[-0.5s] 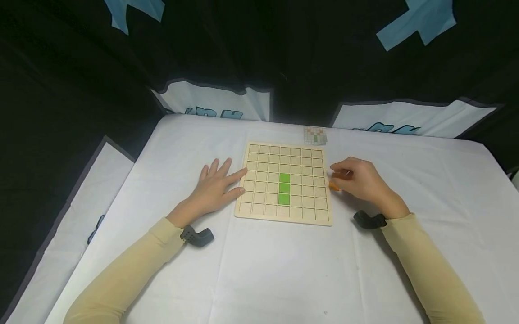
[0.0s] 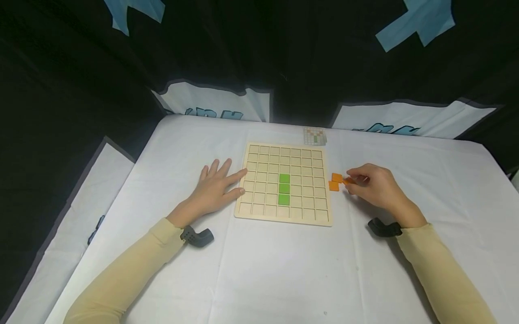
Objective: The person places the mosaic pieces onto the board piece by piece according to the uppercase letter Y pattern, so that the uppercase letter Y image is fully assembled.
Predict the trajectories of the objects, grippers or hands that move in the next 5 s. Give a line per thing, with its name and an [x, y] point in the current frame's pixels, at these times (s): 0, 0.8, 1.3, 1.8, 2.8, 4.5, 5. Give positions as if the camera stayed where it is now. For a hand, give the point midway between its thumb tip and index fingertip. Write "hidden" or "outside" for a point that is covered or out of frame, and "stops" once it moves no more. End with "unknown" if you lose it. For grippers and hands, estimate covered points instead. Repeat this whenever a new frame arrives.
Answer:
orange square mosaic tile: hidden [353, 188] [353, 186] [354, 187] [354, 186] [308, 172] [289, 168]
right hand: [340, 180] [344, 188] [345, 187] [347, 187] [346, 187] [301, 172] [283, 167]

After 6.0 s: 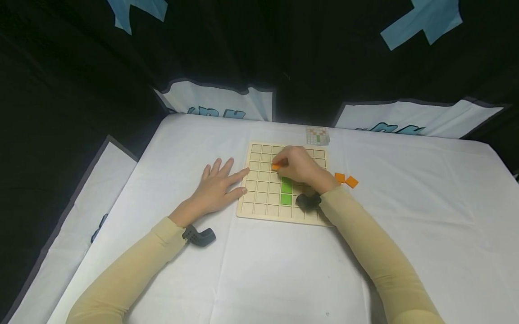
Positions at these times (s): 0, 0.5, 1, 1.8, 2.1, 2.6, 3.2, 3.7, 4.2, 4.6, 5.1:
right hand: [270, 167] [269, 167] [269, 168] [270, 166] [270, 166] [285, 157] [322, 162] [338, 169] [344, 175] [342, 178] [341, 179]

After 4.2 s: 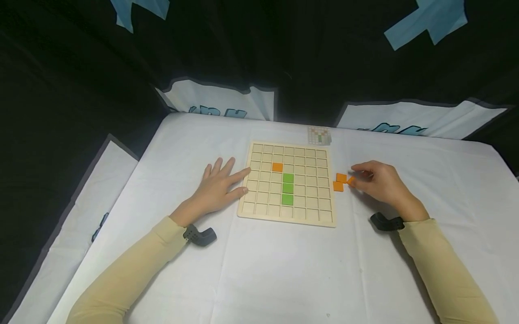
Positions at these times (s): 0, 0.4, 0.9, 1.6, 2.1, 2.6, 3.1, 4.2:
orange square mosaic tile: [352, 182] [353, 181] [352, 181] [353, 182] [352, 182] [352, 182] [352, 182] [314, 165]
right hand: [345, 176] [343, 179] [343, 180] [343, 181] [343, 183] [343, 182] [343, 181] [304, 163]

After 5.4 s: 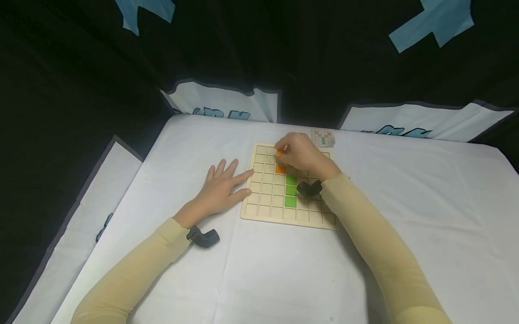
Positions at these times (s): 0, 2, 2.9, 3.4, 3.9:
orange square mosaic tile: [281, 153] [269, 159] stops
right hand: [270, 153] [261, 157] stops

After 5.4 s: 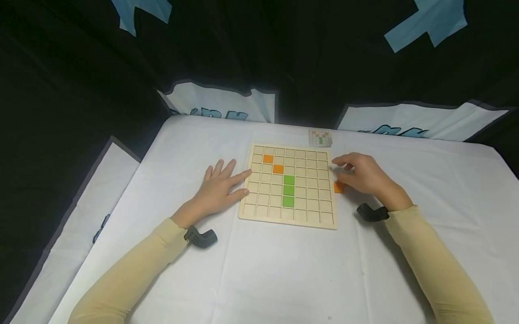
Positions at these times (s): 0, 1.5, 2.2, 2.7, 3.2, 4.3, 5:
orange square mosaic tile: hidden [342, 180] [343, 181] [346, 180] [347, 180] [346, 180] [330, 171]
right hand: [329, 169] [334, 178] [335, 180] [337, 181] [338, 180] [338, 180] [321, 171]

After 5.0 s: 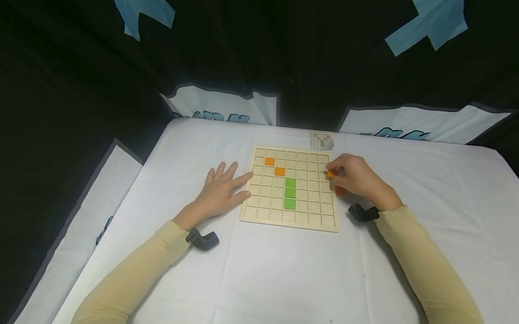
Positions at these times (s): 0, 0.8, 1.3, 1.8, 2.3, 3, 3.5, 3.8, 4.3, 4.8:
orange square mosaic tile: [331, 174] [310, 170] [303, 172] stops
right hand: [322, 174] [302, 169] [295, 170] [295, 172] [295, 173] [294, 174] [294, 173] [295, 172] [310, 172] [325, 178]

